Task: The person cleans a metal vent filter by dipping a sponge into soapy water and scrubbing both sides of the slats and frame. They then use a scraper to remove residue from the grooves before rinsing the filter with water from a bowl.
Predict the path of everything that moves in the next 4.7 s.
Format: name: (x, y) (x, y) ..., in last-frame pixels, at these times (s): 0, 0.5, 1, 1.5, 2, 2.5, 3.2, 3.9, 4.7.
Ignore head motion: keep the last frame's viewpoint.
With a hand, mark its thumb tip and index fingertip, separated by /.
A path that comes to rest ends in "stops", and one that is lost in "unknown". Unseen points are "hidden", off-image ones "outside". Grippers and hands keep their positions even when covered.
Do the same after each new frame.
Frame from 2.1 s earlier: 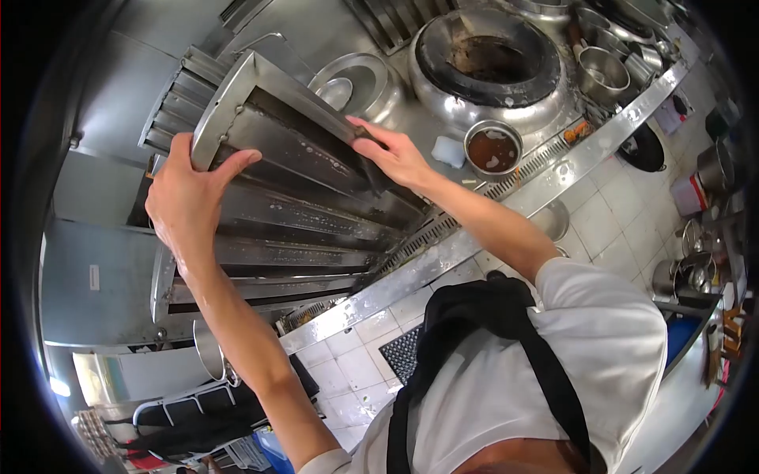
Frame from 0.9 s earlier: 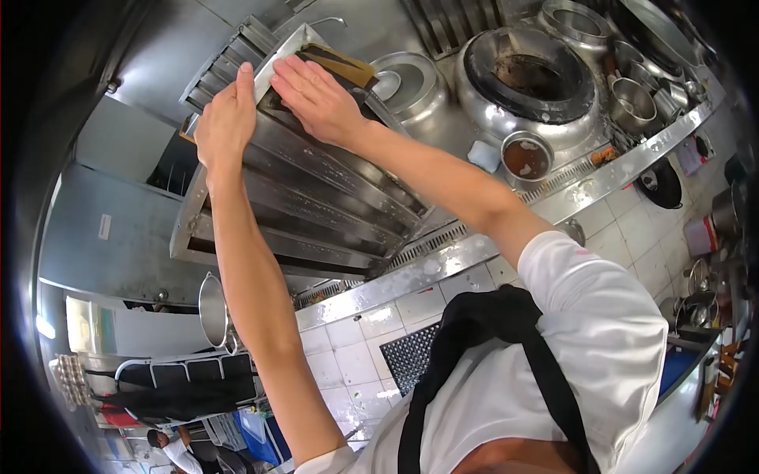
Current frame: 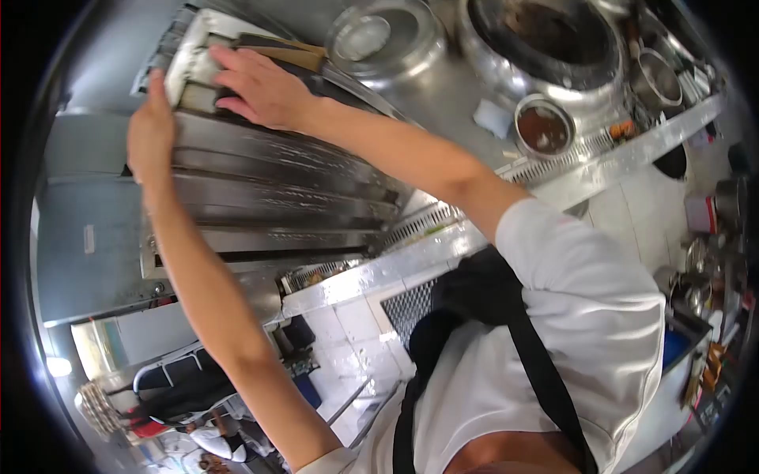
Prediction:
slatted stainless steel vent filter: (270, 166) (277, 168) (273, 187) (279, 179) (276, 187) (275, 196) (269, 193) (271, 173) (246, 144)
folded black and brown sandpaper sheet: (279, 64) (390, 142) (375, 125) (420, 116) (348, 101) (369, 132) (289, 192) (487, 139) (487, 148)
small steel scooping bowl: (362, 38) (362, 38) (362, 38) (362, 38) (362, 38) (362, 38) (362, 38) (362, 38) (375, 18)
left hand: (163, 74)/(158, 98) (172, 107)/(144, 126) (167, 122)/(142, 156) (161, 125)/(143, 158) (163, 126)/(136, 166) (149, 176)/(140, 189) (145, 217)/(151, 227) (145, 204)/(151, 211) (166, 167)/(155, 164)
right hand: (235, 113)/(231, 87) (393, 162)/(402, 130) (366, 147)/(370, 119) (422, 116)/(426, 112) (347, 121)/(346, 105) (379, 156)/(372, 137) (285, 228)/(275, 206) (453, 145)/(446, 131) (405, 12)/(408, 13)

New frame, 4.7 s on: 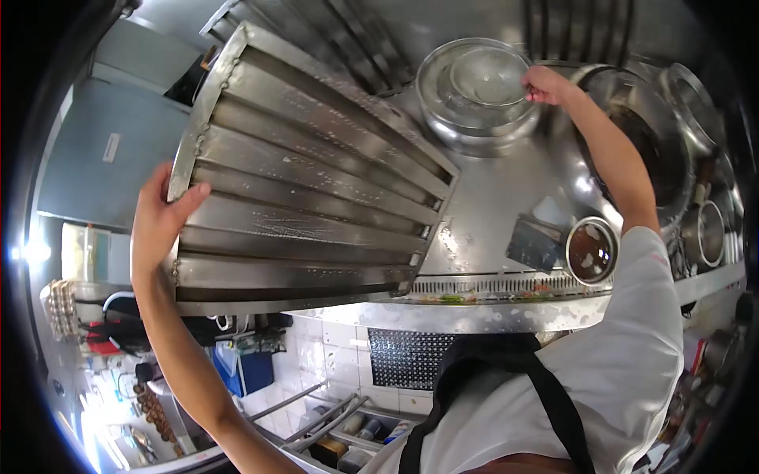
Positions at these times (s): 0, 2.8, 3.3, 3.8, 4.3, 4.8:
slatted stainless steel vent filter: (311, 190) hidden hidden (356, 193) (326, 250) (323, 306)
folded black and brown sandpaper sheet: (535, 245) (535, 245) (535, 245) (535, 245) (521, 258) (514, 256)
small steel scooping bowl: (489, 75) hidden hidden (514, 134) (475, 100) (475, 100)

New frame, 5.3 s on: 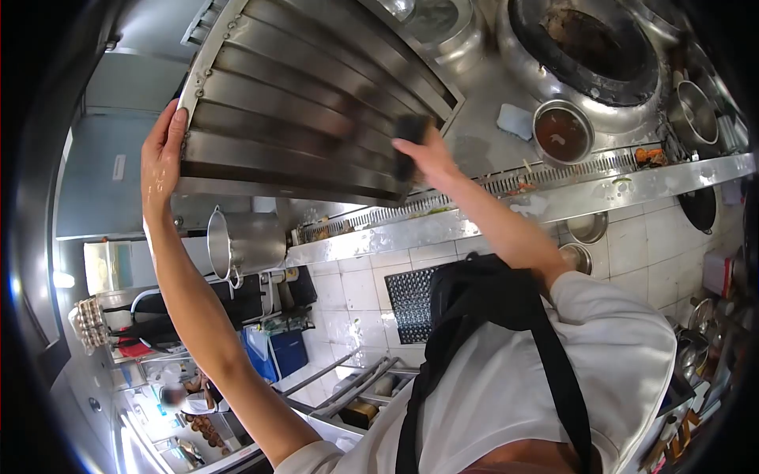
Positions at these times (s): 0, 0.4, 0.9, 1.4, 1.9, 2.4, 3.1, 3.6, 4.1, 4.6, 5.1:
slatted stainless steel vent filter: (311, 107) (315, 89) (300, 112) (299, 121) (295, 112) (301, 106) (299, 110) (302, 101) stops
folded black and brown sandpaper sheet: (409, 145) (237, 114) (206, 109) (210, 105) (204, 107) (225, 109) (221, 111) (212, 93) (268, 103) (316, 116) (259, 98)
left hand: (184, 110)/(181, 104) (178, 87)/(184, 103) (182, 89)/(187, 100) (184, 92)/(184, 102) (179, 95)/(184, 110) (181, 86)/(186, 99) (184, 88)/(184, 101) (190, 77)/(188, 95) (195, 74)/(192, 91) (190, 71)/(188, 83) (193, 72)/(190, 91)
right hand: (399, 142)/(413, 124) (252, 125)/(249, 104) (221, 112)/(212, 79) (224, 108)/(246, 34) (230, 98)/(228, 38) (236, 109)/(249, 43) (230, 126)/(234, 59) (220, 94)/(229, 38) (268, 130)/(285, 56) (296, 130)/(313, 66) (252, 117)/(262, 50)

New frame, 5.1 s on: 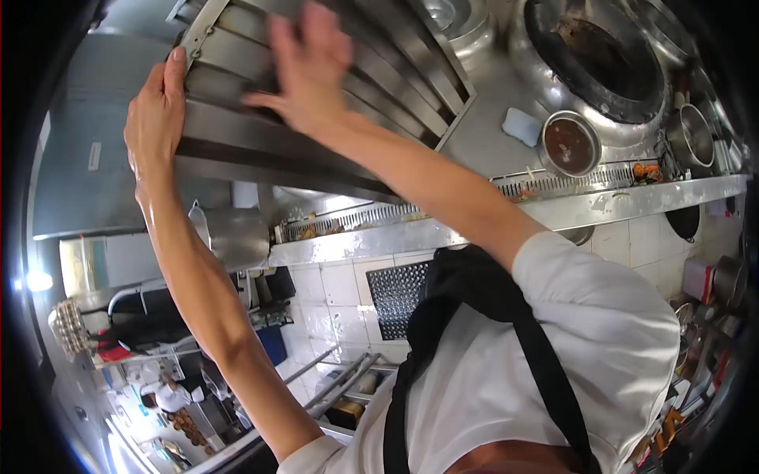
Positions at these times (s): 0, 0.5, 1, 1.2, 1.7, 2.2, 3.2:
slatted stainless steel vent filter: (320, 92) (332, 91) (343, 88) (335, 91) (338, 80) (313, 88) (292, 98)
folded black and brown sandpaper sheet: (268, 85) (223, 65) (271, 98) (343, 124) (252, 80) (446, 164) (478, 167)
small steel scooping bowl: (439, 14) (439, 14) (439, 14) (439, 14) (439, 14) (439, 14) outside
left hand: (181, 47)/(174, 73) (187, 37)/(177, 55) (185, 39)/(175, 56) (185, 41)/(174, 61) (184, 31)/(175, 54) (171, 71)/(162, 82) (158, 123)/(153, 119)
right hand: (249, 107)/(272, 24) (223, 96)/(242, 6) (295, 118)/(297, 54) (324, 131)/(320, 76) (243, 99)/(233, 34) (447, 139)/(447, 117) outside

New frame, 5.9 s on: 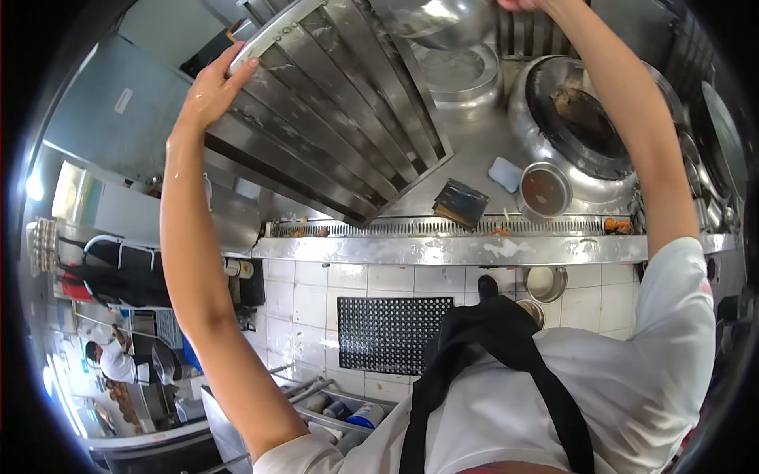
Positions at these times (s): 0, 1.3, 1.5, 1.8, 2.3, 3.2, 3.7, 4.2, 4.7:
slatted stainless steel vent filter: (338, 113) (304, 130) (311, 123) (309, 121) (315, 116) (312, 127) (302, 130) (305, 131) (300, 138)
folded black and brown sandpaper sheet: (460, 204) (267, 160) (225, 143) (232, 143) (231, 137) (233, 140) (246, 150) (235, 145) (260, 165)
small steel scooping bowl: (445, 17) (376, 72) stops
left hand: (250, 61)/(240, 51) (212, 74)/(214, 84) (210, 74)/(213, 85) (211, 73)/(213, 89) (213, 70)/(215, 85) (215, 72)/(216, 78) (215, 75)/(214, 85) (216, 71)/(216, 81) (214, 78)/(214, 81)
right hand: (495, 5)/(496, 6) (279, 138)/(285, 128) (242, 123)/(246, 104) (250, 131)/(228, 109) (251, 129)/(232, 101) (252, 130)/(234, 105) (260, 134)/(247, 110) (257, 129)/(245, 106) (271, 143)/(257, 118)

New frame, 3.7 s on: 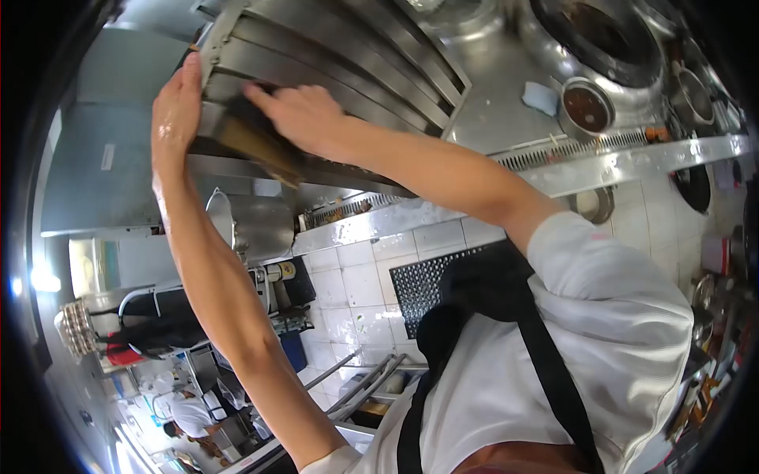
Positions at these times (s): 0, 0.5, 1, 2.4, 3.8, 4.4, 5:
slatted stainless steel vent filter: (326, 89) (333, 87) (328, 97) (344, 66) (333, 78) (334, 73) (343, 70)
folded black and brown sandpaper sheet: (261, 134) (241, 142) (278, 177) outside outside (344, 44) (427, 126)
left hand: (194, 54)/(196, 75) (195, 46)/(197, 67) (195, 54)/(195, 67) outside/(214, 21) outside/(212, 22) outside/(208, 18) outside/(212, 29)
right hand: (273, 110)/(248, 88) (269, 103)/(243, 82) (291, 115)/(264, 92) (280, 79)/(278, 35) (288, 44)/(291, 23) (328, 79)/(344, 61) (392, 99)/(359, 114)

